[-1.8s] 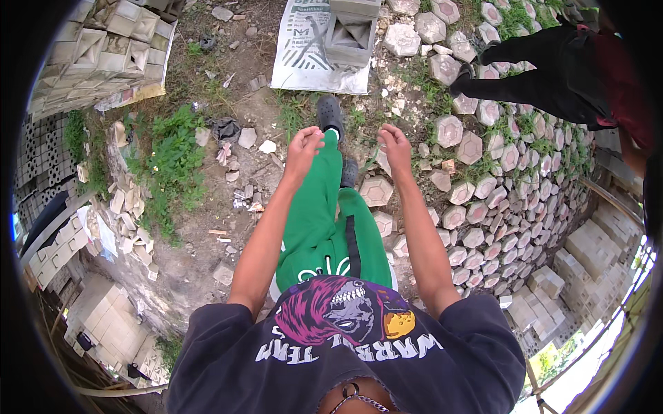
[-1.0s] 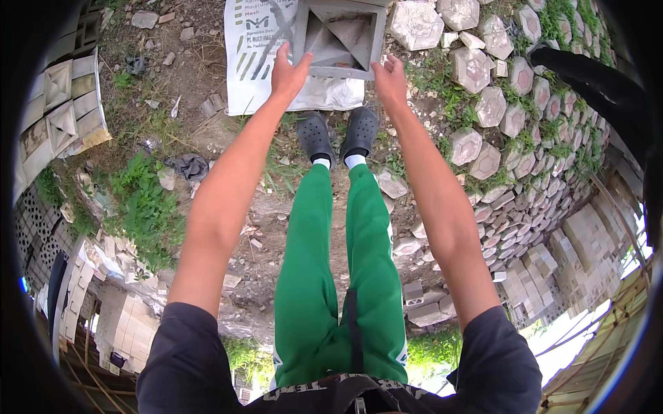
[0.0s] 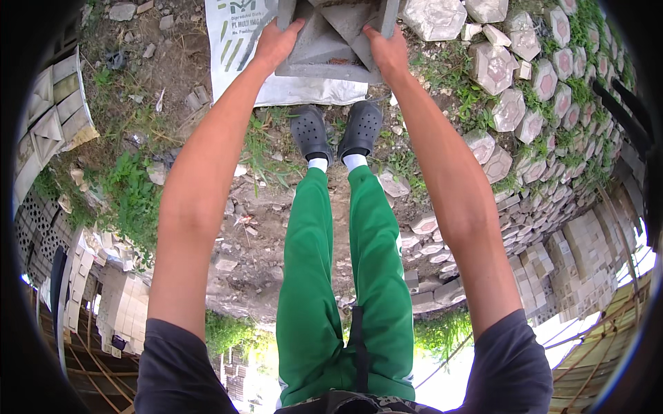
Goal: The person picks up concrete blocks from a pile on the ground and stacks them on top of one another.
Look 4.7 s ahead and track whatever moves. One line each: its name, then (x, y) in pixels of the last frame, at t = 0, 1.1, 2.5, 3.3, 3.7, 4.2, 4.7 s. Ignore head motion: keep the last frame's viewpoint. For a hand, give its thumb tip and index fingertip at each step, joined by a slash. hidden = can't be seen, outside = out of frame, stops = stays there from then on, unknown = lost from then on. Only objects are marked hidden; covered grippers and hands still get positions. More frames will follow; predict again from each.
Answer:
square concrete block with triangular pattern: (334, 31) (337, 55) (341, 56) (343, 151) (347, 227) outside outside
left hand: (302, 21)/(290, 19) (305, 59)/(287, 58) (280, 43)/(300, 48) (292, 140)/(304, 137) (279, 231)/(294, 202) (255, 410)/(275, 369) outside/(248, 409)
right hand: (366, 29)/(382, 21) (376, 40)/(387, 37) (377, 45)/(376, 40) (378, 145)/(378, 131) (399, 216)/(404, 175) outside/(448, 404) outside

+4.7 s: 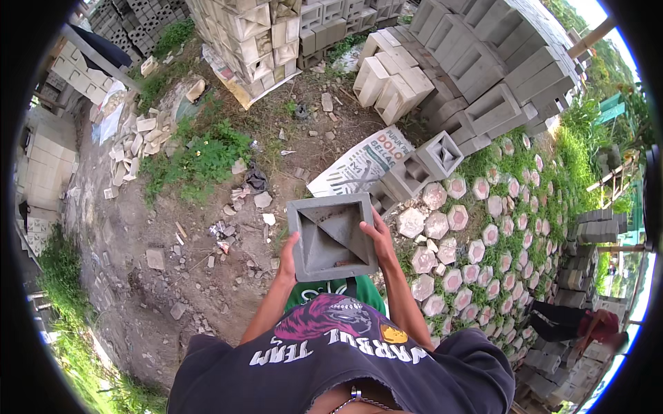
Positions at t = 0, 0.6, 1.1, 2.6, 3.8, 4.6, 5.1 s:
square concrete block with triangular pattern: (333, 237) (253, 243) (223, 263) (211, 362) (208, 397) outside outside
left hand: (297, 233)/(313, 231) (223, 260)/(239, 251) (208, 295)/(221, 282) (226, 384)/(224, 371) (218, 407)/(222, 400) outside outside
right hand: (362, 225)/(368, 206) (268, 216)/(267, 201) (215, 230)/(214, 221) (189, 352)/(191, 351) (191, 392)/(192, 390) outside outside

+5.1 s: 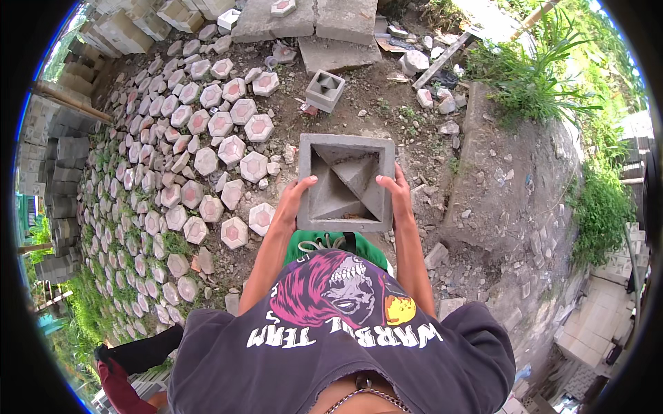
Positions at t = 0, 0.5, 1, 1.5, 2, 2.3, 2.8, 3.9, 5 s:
square concrete block with triangular pattern: (345, 182) (324, 136) (318, 96) (326, 58) (320, 45) (314, 48) (317, 68) (326, 91) (325, 90)
left hand: (312, 179)/(319, 181) (292, 133)/(299, 140) (289, 87)/(293, 98) (307, 41)/(305, 60) (303, 36)/(301, 46) (297, 41)/(295, 50) (302, 63)/(299, 70) (315, 85)/(311, 89) (314, 85)/(309, 88)
right hand: (380, 179)/(387, 158) (356, 129)/(366, 116) (349, 90)/(358, 85) (351, 55)/(361, 56) (342, 42)/(354, 46) (334, 45)/(348, 51) (332, 62)/(344, 70) (339, 92)/(345, 93) (338, 90)/(343, 90)

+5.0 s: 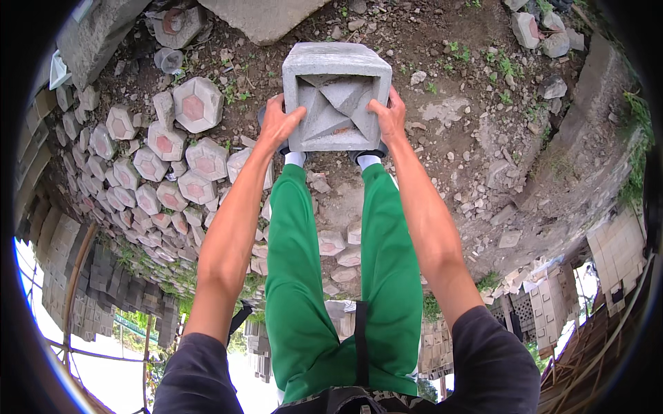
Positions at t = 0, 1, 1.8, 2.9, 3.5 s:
left hand: (304, 110)/(291, 99) (295, 99)/(318, 108) (296, 100)/(316, 106) unknown
right hand: (371, 105)/(377, 78) (369, 99)/(377, 77) (370, 99)/(379, 74) (382, 82)/(374, 78) (382, 79)/(375, 74)

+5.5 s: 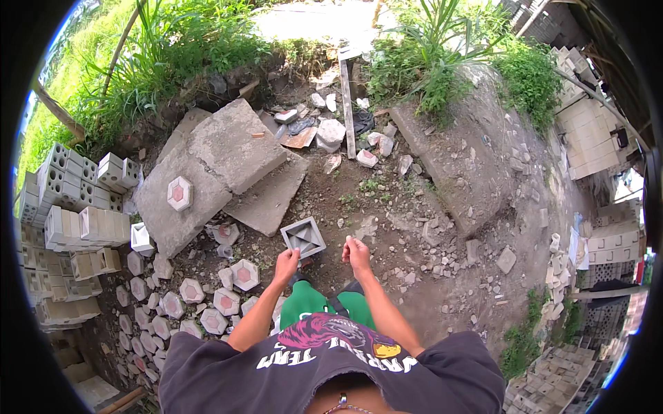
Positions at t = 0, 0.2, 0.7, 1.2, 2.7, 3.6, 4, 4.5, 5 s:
left hand: (298, 249)/(299, 260) (329, 246)/(329, 252) (396, 252)/(394, 256) (442, 247)/(441, 254) (499, 336)/(494, 337) (504, 380)/(500, 380) (497, 392)/(493, 391) outside outside
right hand: (348, 239)/(346, 248) (380, 246)/(376, 247) (428, 270)/(425, 266) (458, 279)/(456, 276) (476, 368)/(473, 367) (485, 394)/(481, 393) (481, 404)/(478, 403) outside outside

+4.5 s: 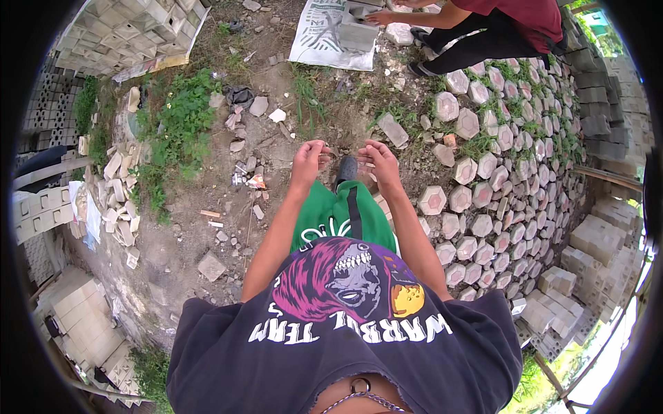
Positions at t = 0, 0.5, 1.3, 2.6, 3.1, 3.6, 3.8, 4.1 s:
left hand: (318, 144)/(323, 145) (319, 103)/(324, 106) (338, 14)/(338, 23) outside outside outside outside outside
right hand: (368, 147)/(365, 143) (370, 101)/(368, 100) (379, 27)/(379, 32) outside outside outside stops

